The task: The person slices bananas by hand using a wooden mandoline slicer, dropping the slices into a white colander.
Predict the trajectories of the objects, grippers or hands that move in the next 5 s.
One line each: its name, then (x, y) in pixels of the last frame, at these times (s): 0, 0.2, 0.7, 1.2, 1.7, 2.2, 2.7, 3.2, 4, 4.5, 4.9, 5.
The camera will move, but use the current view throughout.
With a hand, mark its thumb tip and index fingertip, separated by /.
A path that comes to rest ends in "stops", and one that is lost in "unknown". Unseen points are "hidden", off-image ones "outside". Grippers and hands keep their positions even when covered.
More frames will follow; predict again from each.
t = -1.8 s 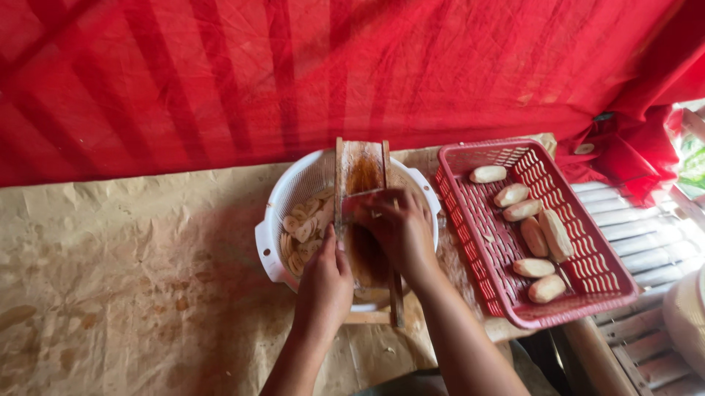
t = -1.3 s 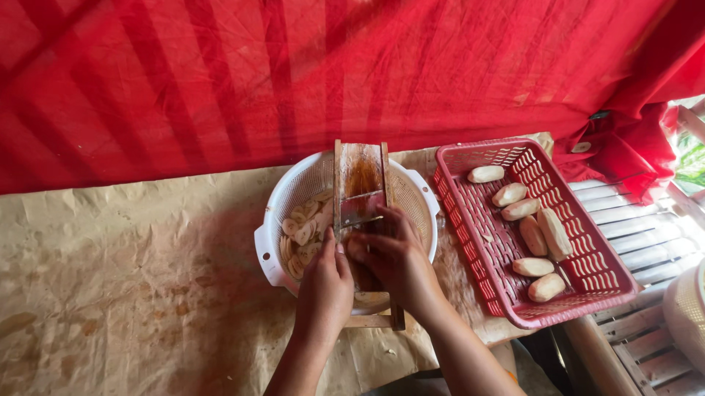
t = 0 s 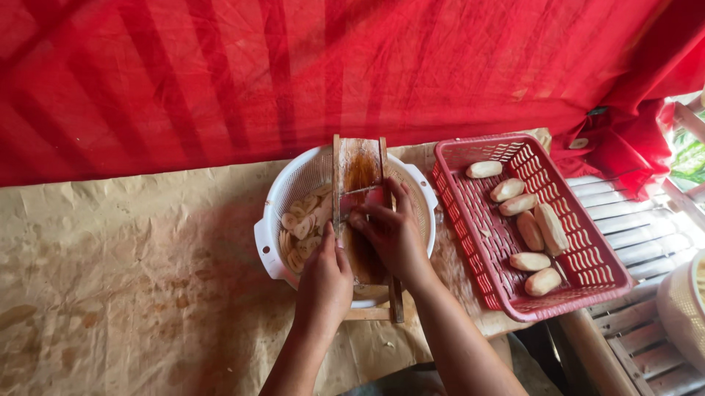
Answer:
wooden mandoline slicer: (363, 225) (361, 224) (308, 235) (314, 234) (315, 233) (316, 235) (314, 235) (314, 235) (313, 236) (315, 238) stops
small peeled banana piece: (357, 221) (359, 193) (306, 226) (314, 202) (311, 227) (314, 217) (314, 210) (314, 224) (313, 230) (319, 231) (320, 195) hidden
left hand: (339, 248)/(328, 224) (336, 244)/(325, 221) (284, 256)/(272, 232) (290, 255)/(280, 234) (291, 254)/(282, 234) (290, 257)/(283, 233) (288, 256)/(282, 234) (289, 256)/(281, 233) (288, 259)/(282, 236) stops
right hand: (357, 225)/(361, 209) (359, 193)/(365, 178) (307, 230)/(304, 210) (312, 206)/(314, 190) (311, 232)/(312, 216) (313, 218)/(317, 198) (311, 214)/(314, 204) (310, 228)/(315, 212) (313, 230)/(318, 217) (318, 237)/(322, 227) (316, 194)/(321, 190) (318, 174)/(323, 167)

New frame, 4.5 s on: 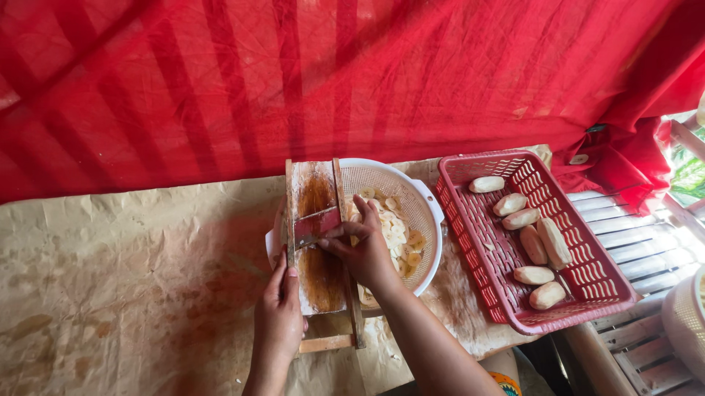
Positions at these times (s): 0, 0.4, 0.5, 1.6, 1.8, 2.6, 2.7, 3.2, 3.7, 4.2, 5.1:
wooden mandoline slicer: (319, 250) (321, 250) (323, 251) (342, 241) (360, 222) (367, 228) stops
small peeled banana piece: (324, 243) (325, 208) hidden hidden hidden hidden hidden hidden hidden hidden hidden
peeled banana: (487, 184) (487, 184) (487, 184) (484, 182) (490, 164) (370, 164) (367, 186) (382, 172) (381, 168) (371, 172) (382, 238)
left hand: (295, 269)/(289, 249) (296, 267)/(289, 251) (298, 268)/(291, 250) (321, 255)/(306, 233) (339, 250)/(325, 230) (346, 246)/(331, 222) stops
right hand: (322, 249)/(326, 240) (321, 207)/(326, 204) (323, 188)/(328, 181) (480, 191)/(493, 177) (482, 166)/(494, 166) (373, 178)/(384, 151) (371, 195)/(381, 166) (380, 183)/(393, 158) (380, 179)/(394, 154) (371, 188)/(384, 162) (385, 255)/(396, 222)

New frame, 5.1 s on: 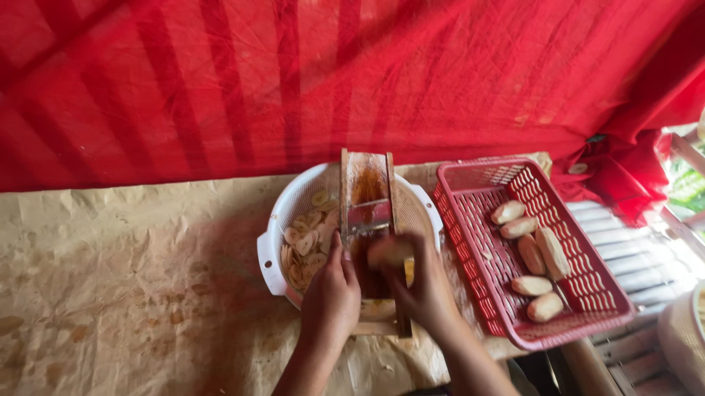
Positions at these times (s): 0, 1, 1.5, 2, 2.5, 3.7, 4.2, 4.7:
wooden mandoline slicer: (370, 236) (372, 238) (371, 241) (372, 242) (372, 243) (371, 241) (366, 246) (313, 217)
peeled banana: (389, 252) (384, 268) (383, 254) (390, 218) (382, 199) (372, 250) (413, 181) (378, 225)
left hand: (348, 256)/(334, 231) (351, 260)/(336, 233) (348, 257)/(336, 233) (348, 259)/(335, 236) (348, 259)/(335, 237) (347, 258)/(337, 239) (337, 259)/(336, 245) (289, 236)/(313, 236)
right hand: (388, 268)/(401, 233) (381, 286)/(395, 249) (385, 271)/(398, 237) (386, 230)/(401, 202) (380, 212)/(391, 181) (374, 268)/(384, 229) (400, 180)/(411, 165) (367, 240)/(383, 211)

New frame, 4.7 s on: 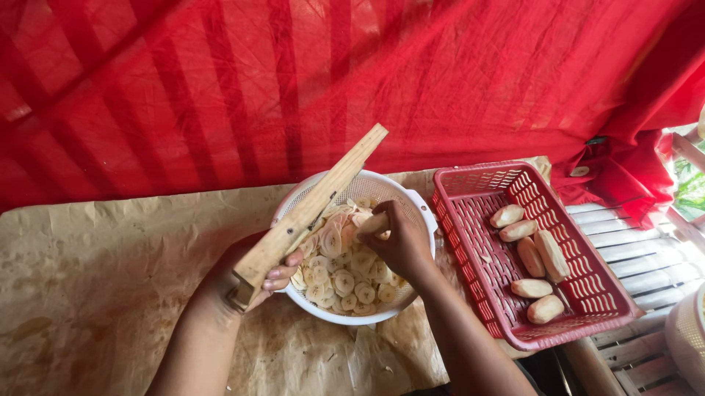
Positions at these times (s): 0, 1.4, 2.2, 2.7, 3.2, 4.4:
wooden mandoline slicer: (308, 215) (359, 236) (356, 237) (357, 240) (359, 237) (358, 234)
peeled banana: (373, 224) hidden hidden hidden (359, 262) hidden
left hand: (286, 233)/(310, 233) (342, 261)/(324, 236) (338, 262)/(328, 236) (339, 262)/(326, 238) (336, 262)/(324, 239) (335, 260)/(325, 233)
right hand: (363, 238)/(378, 211) (373, 266)/(355, 229) (363, 241)/(352, 215) (367, 266)/(352, 239) (369, 290)/(354, 265) (361, 253)/(354, 238)

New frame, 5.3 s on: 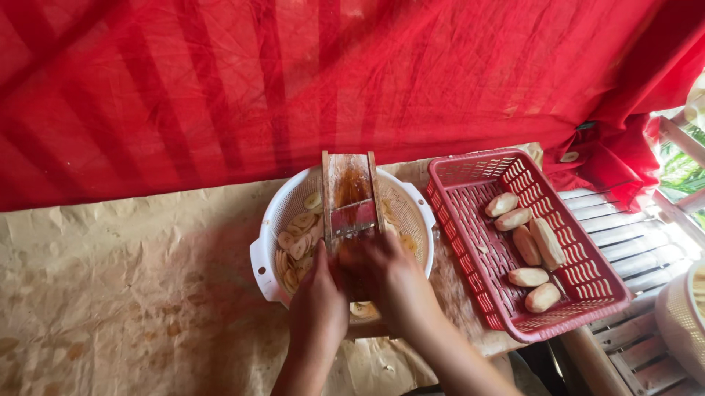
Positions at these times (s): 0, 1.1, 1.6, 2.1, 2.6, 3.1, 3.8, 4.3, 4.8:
wooden mandoline slicer: (355, 238) (319, 221) (373, 242) stops
peeled banana: hidden (397, 218) (373, 271) (370, 275) hidden hidden (373, 280) (373, 280) hidden
left hand: (335, 267)/(322, 239) (293, 235)/(290, 220) (351, 265)/(340, 241) (350, 263)/(341, 239) (348, 264)/(352, 252) (348, 267)/(351, 252) (346, 261)/(350, 259) stops
right hand: (357, 270)/(346, 259) (399, 222)/(401, 209) (381, 290)/(370, 268) (371, 292)/(364, 269) (370, 286)/(369, 271) (368, 252)/(362, 239) (372, 291)/(368, 270) (377, 292)/(366, 267) (381, 286)/(370, 264)

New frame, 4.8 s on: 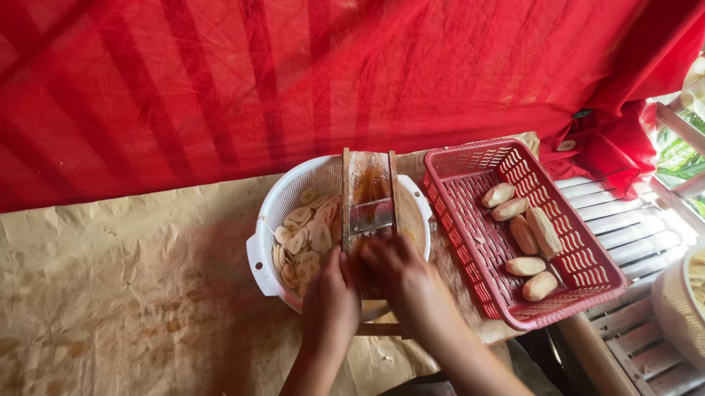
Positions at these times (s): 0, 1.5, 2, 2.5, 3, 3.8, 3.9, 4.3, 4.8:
right hand: (376, 278)/(365, 256) (358, 194)/(353, 181) (367, 192)/(359, 177) (364, 225)/(357, 209) (352, 260)/(352, 243) (371, 190)/(364, 178) (377, 195)/(366, 183) (363, 246)/(353, 231) (367, 199)/(357, 182)

